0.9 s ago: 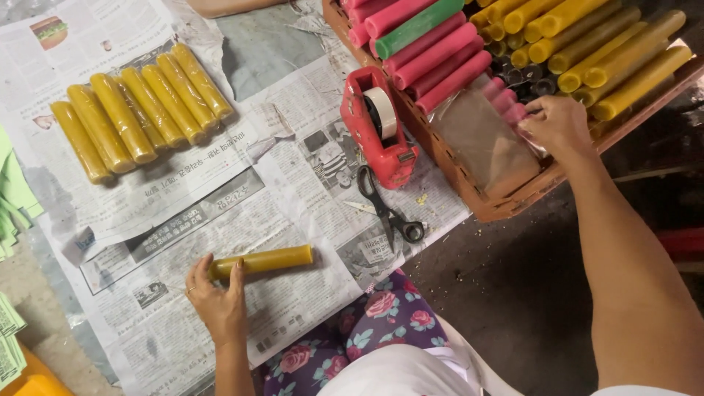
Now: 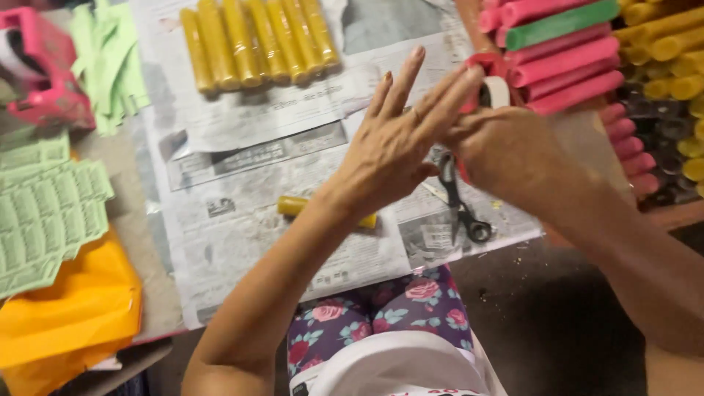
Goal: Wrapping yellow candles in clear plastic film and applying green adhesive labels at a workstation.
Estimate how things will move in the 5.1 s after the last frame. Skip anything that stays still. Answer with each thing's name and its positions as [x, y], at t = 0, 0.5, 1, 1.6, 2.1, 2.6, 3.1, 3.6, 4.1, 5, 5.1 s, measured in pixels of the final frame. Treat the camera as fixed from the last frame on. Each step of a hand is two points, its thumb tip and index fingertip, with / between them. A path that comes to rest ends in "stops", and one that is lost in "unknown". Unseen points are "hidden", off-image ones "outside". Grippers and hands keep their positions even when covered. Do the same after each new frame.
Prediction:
yellow candle: [328, 212] [319, 211] [389, 183] [323, 201] [364, 139] [413, 147] [366, 167] [323, 206] [328, 213] [343, 205] [341, 205]
clear plastic film sheet: [401, 179] [275, 190] [326, 209] [333, 221] [335, 219] [337, 216] [339, 214] [328, 219] [328, 223] [347, 207] [345, 206]
left hand: [432, 163]/[471, 75] [254, 206]/[260, 210] [313, 231]/[316, 229] [325, 233]/[329, 242] [230, 158]/[236, 164] [436, 240]/[435, 237] [338, 226]/[337, 230] [329, 229]/[331, 238] [321, 233]/[328, 239] [326, 216]/[324, 222] [329, 216]/[325, 220]
right hand: [463, 169]/[450, 146] [335, 227]/[331, 200] [402, 195]/[400, 171] [345, 203]/[330, 184] [386, 150]/[376, 126] [438, 164]/[429, 137] [388, 183]/[372, 153] [349, 210]/[328, 191] [349, 216]/[335, 201] [344, 209]/[335, 201] [350, 211]/[344, 198]

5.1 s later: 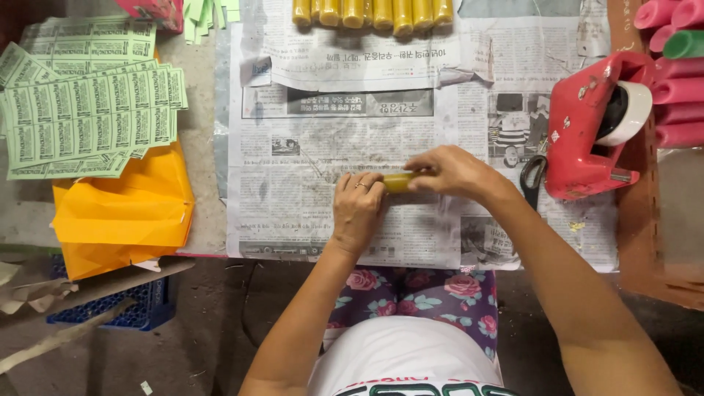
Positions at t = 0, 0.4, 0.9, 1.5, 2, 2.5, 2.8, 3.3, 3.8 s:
piece of clear tape: hidden hidden hidden [618, 171] [633, 187] [560, 212] [472, 199] [409, 179] hidden
left hand: [388, 189]/[383, 192] [393, 195]/[394, 175] [397, 189]/[398, 180] [397, 190]/[396, 178] stops
right hand: [411, 190]/[406, 175] [431, 191]/[428, 173] [662, 183]/[672, 164] [621, 166]/[624, 165] [646, 180]/outside [565, 210]/[564, 208] [473, 203]/[476, 191] [413, 184]/[413, 175] [419, 183]/[429, 157]

